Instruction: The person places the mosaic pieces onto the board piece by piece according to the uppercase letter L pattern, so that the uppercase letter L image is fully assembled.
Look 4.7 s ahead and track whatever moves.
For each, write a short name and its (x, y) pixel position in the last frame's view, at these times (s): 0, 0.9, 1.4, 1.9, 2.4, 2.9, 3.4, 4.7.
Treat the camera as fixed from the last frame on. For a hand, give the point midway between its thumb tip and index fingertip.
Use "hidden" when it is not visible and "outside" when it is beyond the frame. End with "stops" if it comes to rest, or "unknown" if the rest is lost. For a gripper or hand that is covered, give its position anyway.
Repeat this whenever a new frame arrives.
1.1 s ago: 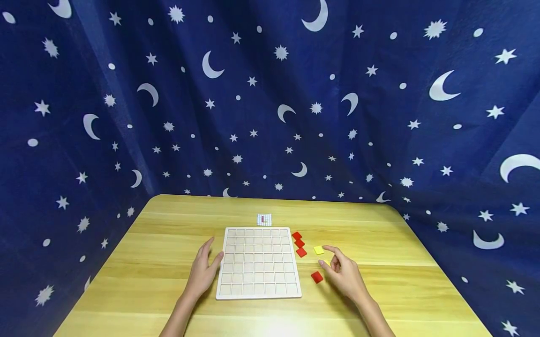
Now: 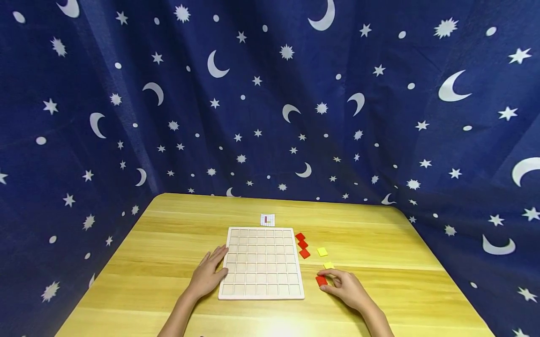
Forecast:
red square mosaic tile: (321, 281) (293, 255) (259, 235) (255, 241) stops
right hand: (326, 285) (297, 259) (262, 238) (258, 244) (257, 243) (275, 244) (308, 248) (310, 252)

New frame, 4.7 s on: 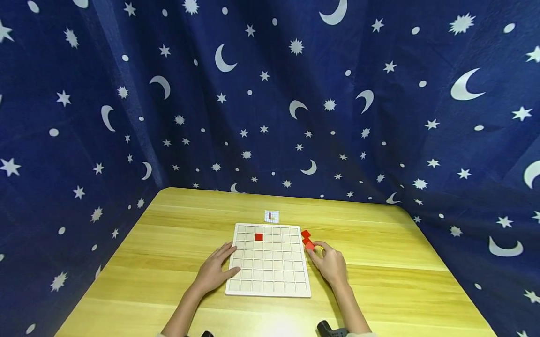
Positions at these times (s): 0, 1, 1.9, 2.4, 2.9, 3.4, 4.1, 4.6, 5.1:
red square mosaic tile: (310, 246) (259, 245) stops
red square mosaic tile: (306, 242) (306, 242) (306, 242) (308, 241) (310, 242) (283, 242) (259, 254) stops
right hand: (316, 251) (264, 248) (283, 241) (313, 243) (316, 245) (289, 246) (263, 258) (263, 257) (270, 251)

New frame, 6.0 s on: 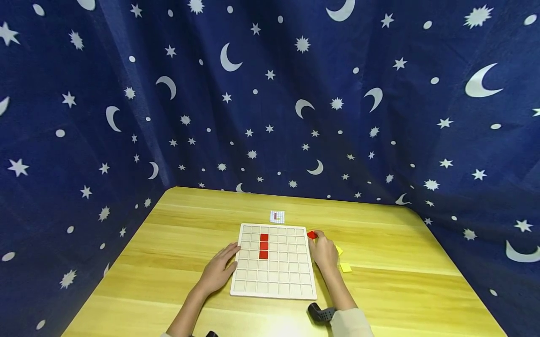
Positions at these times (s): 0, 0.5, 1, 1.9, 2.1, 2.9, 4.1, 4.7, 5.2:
red square mosaic tile: (312, 235) (313, 235) (275, 259) (262, 264) stops
yellow square mosaic tile: (338, 250) (338, 250) (338, 250) (338, 250) (338, 250) hidden (312, 250) (274, 263) (275, 264)
right hand: (318, 238) (318, 236) (281, 262) (268, 268) (267, 268) (330, 259) (322, 255) (283, 267) (282, 269)

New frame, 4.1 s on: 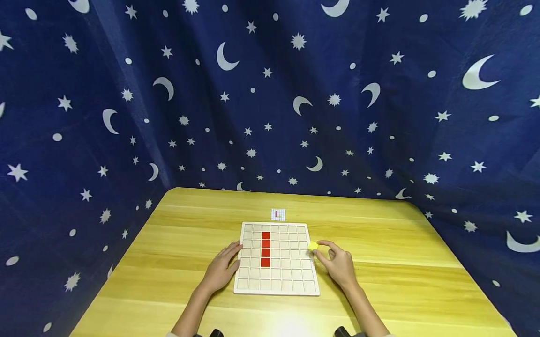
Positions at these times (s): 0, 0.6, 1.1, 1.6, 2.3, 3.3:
yellow square mosaic tile: (313, 246) (276, 260) stops
right hand: (323, 252) (284, 264) (283, 266) (283, 266) (315, 261) (357, 266)

